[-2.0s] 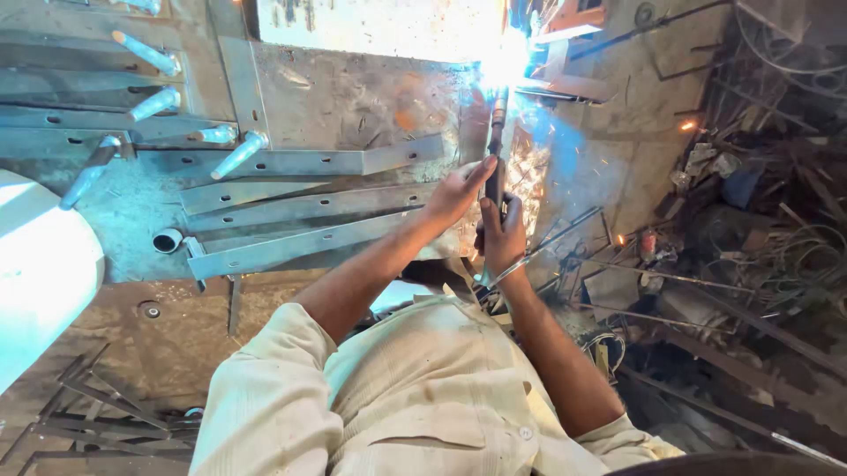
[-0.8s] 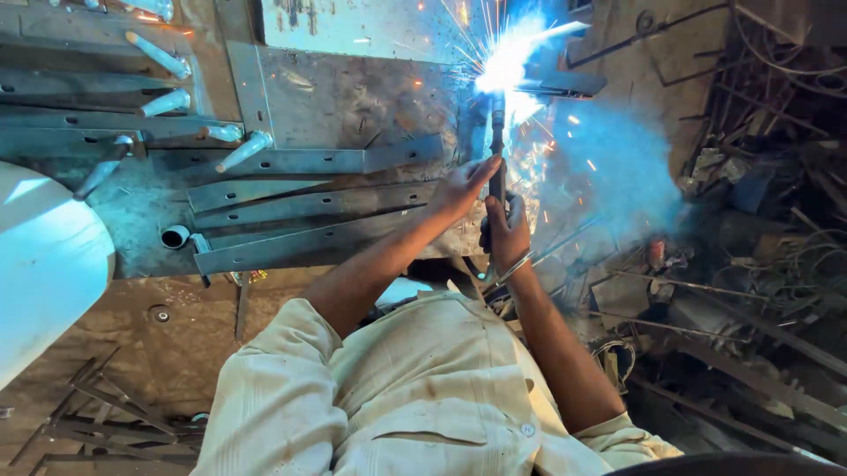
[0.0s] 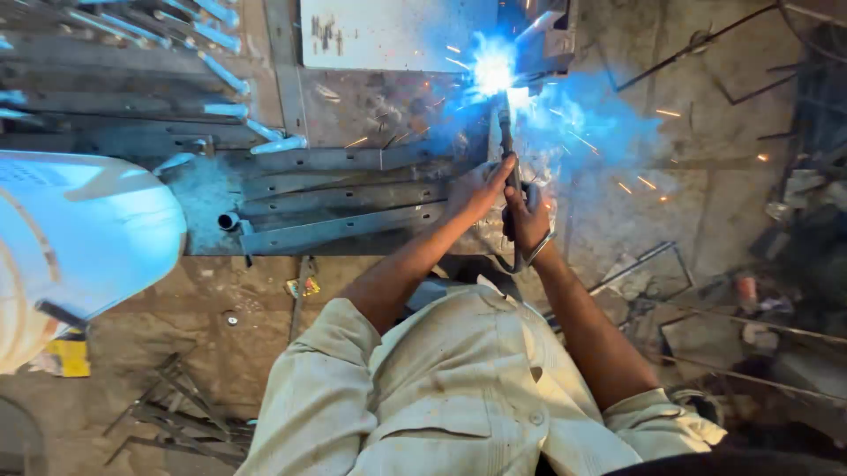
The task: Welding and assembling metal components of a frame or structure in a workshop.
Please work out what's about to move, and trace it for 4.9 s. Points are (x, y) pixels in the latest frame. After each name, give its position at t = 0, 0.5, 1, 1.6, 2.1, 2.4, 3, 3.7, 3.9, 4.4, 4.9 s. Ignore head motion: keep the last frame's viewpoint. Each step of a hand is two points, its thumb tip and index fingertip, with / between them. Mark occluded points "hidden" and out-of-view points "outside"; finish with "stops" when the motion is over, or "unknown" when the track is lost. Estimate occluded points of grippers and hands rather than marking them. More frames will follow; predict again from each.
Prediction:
MIG welding torch: (510, 161) (516, 163) (520, 171) (524, 165) (523, 167) (524, 165) (526, 166) (539, 159) (562, 164) (611, 126) (621, 77)
left hand: (511, 161)/(503, 178) (516, 183)/(517, 159) (508, 182)/(517, 164) (522, 186)/(514, 164) (522, 174)/(503, 171) (523, 179)/(507, 171) (520, 182)/(511, 166) (541, 169)/(498, 170) (541, 164)/(489, 163) (533, 140)/(482, 153) (533, 160)/(514, 163)
right hand: (508, 187)/(511, 188) (522, 189)/(522, 192) (526, 188)/(527, 191) (527, 187)/(526, 193) (531, 187)/(529, 188) (533, 189)/(533, 184) (532, 184)/(532, 189) (545, 175)/(537, 178) (567, 167)/(552, 165) (633, 139)/(618, 134) (646, 80)/(636, 55)

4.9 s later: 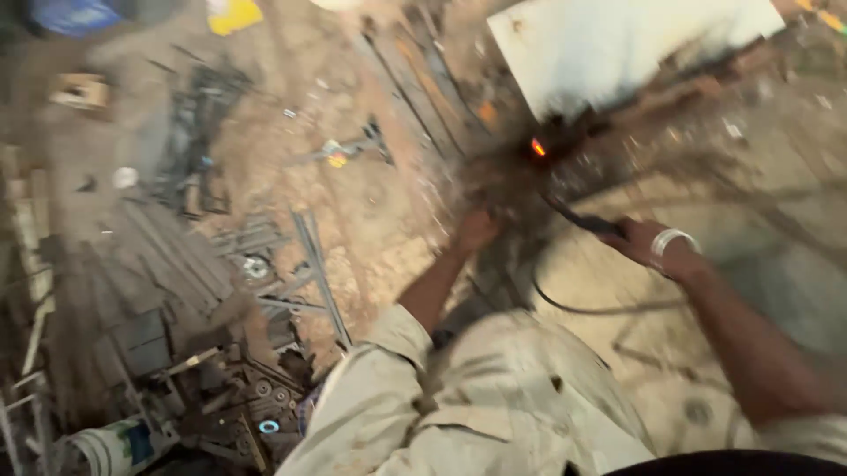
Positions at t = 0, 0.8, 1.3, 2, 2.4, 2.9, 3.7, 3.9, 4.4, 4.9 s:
MIG welding torch: (596, 226) (625, 189) (604, 185) stops
left hand: (509, 214)/(501, 211) (572, 190)/(560, 198) (588, 181)/(566, 191) (585, 181)/(555, 195) stops
right hand: (601, 238)/(618, 234) (630, 192)/(642, 204) (628, 201)/(631, 184) (620, 195)/(623, 169) (621, 196)/(626, 177) stops

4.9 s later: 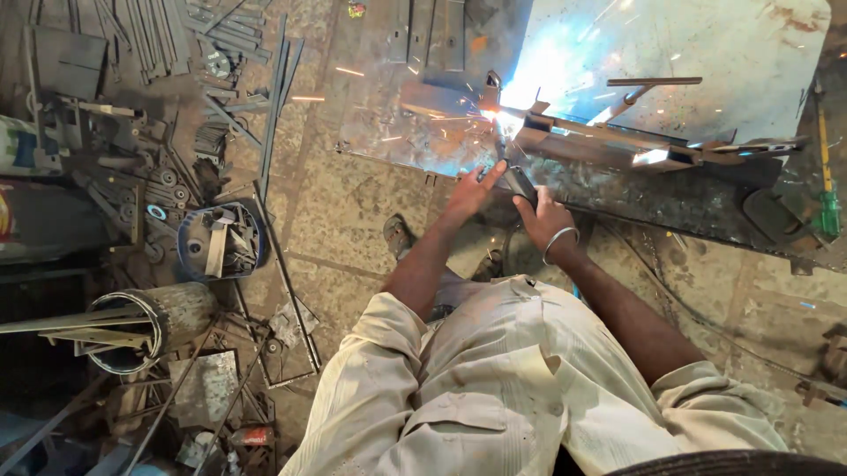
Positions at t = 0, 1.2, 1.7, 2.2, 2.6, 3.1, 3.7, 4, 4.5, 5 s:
MIG welding torch: (515, 177) (517, 178) (519, 177) (522, 179) (528, 177) (537, 215) (533, 180) stops
left hand: (501, 167)/(479, 166) (502, 167)/(475, 169) (501, 169)/(476, 170) (500, 175)/(478, 176) (495, 178)/(480, 176) (475, 208)/(468, 209) (444, 220)/(442, 226) stops
right hand: (516, 199)/(536, 188) (518, 199)/(537, 188) (520, 197)/(539, 194) (521, 199)/(537, 196) (530, 196)/(544, 190) (536, 236)/(542, 236) (527, 195)/(538, 204) stops

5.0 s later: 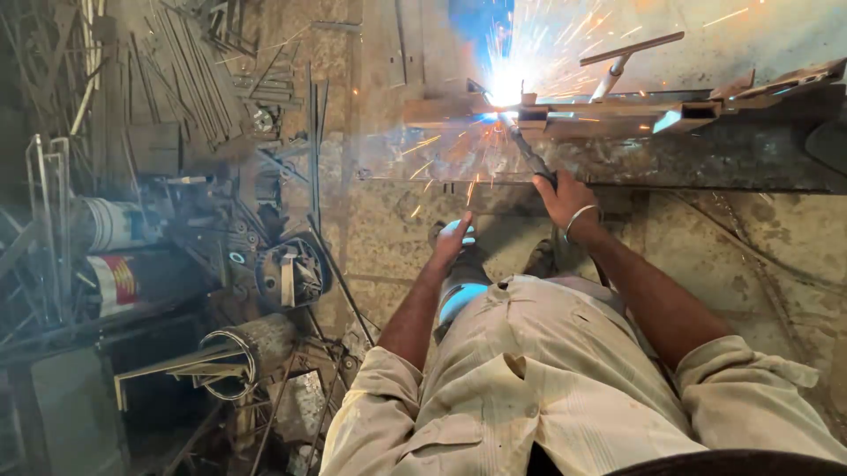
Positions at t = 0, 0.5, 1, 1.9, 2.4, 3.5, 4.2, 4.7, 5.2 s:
MIG welding torch: (537, 164) (554, 192) (742, 294) outside outside outside stops
T-handle clamp screw: (629, 52) (629, 52) (629, 52) (629, 52) (629, 52) (620, 82) hidden hidden (606, 108)
left hand: (468, 216)/(472, 223) (466, 212)/(466, 216) (486, 191)/(489, 198) (494, 177)/(497, 186) (522, 196)/(520, 203) (487, 71)/(486, 87) (483, 80)/(479, 92) (474, 77)/(471, 91) (473, 74)/(471, 81)
right hand: (535, 179)/(557, 184) (558, 205)/(561, 208) (770, 327)/(760, 310) outside outside (613, 64)/(644, 57) (739, 135)/(731, 127) (594, 189)/(597, 166) (568, 153)/(583, 132)

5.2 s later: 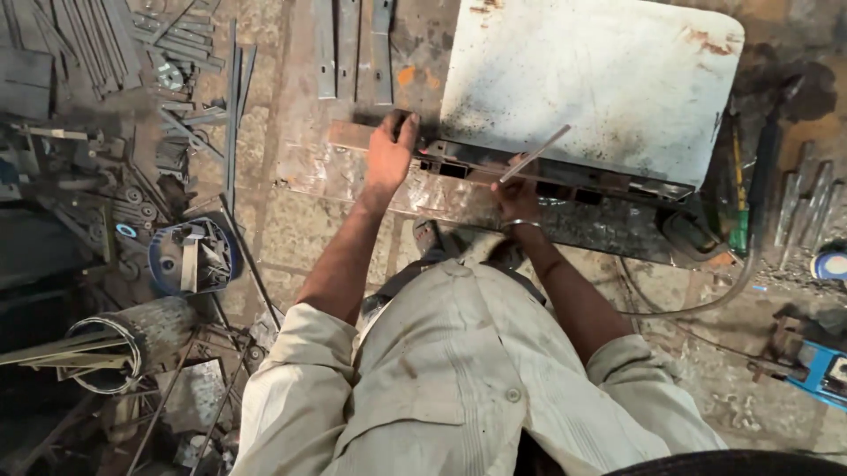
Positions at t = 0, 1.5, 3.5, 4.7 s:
flat steel bracket with two rods: (510, 161) (503, 152) (598, 72) (577, 50)
left hand: (411, 114)/(408, 117) (373, 121)/(364, 112) (570, 50)/(563, 43) (480, 80)/(449, 83)
right hand: (496, 186)/(511, 168) outside unknown

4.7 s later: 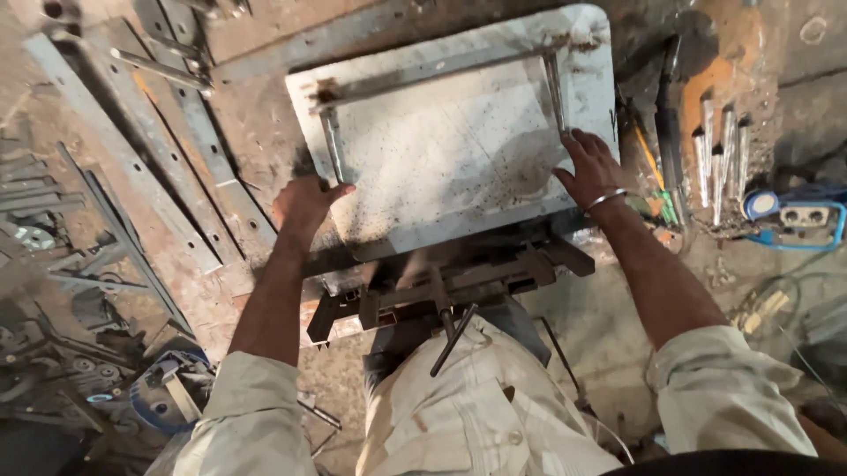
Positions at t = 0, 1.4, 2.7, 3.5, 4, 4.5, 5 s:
flat steel bracket with two rods: (439, 73) (447, 119) (579, 167) hidden hidden hidden hidden
left hand: (354, 191)/(323, 200) (315, 81)/(303, 85) (393, 141)/(382, 161) (545, 80)/(513, 78) (550, 85)/(514, 78) (553, 84)/(515, 75) (558, 77)/(518, 64)
right hand: (555, 171)/(565, 134) (619, 41)/(625, 34) (762, 140)/(769, 134) unknown

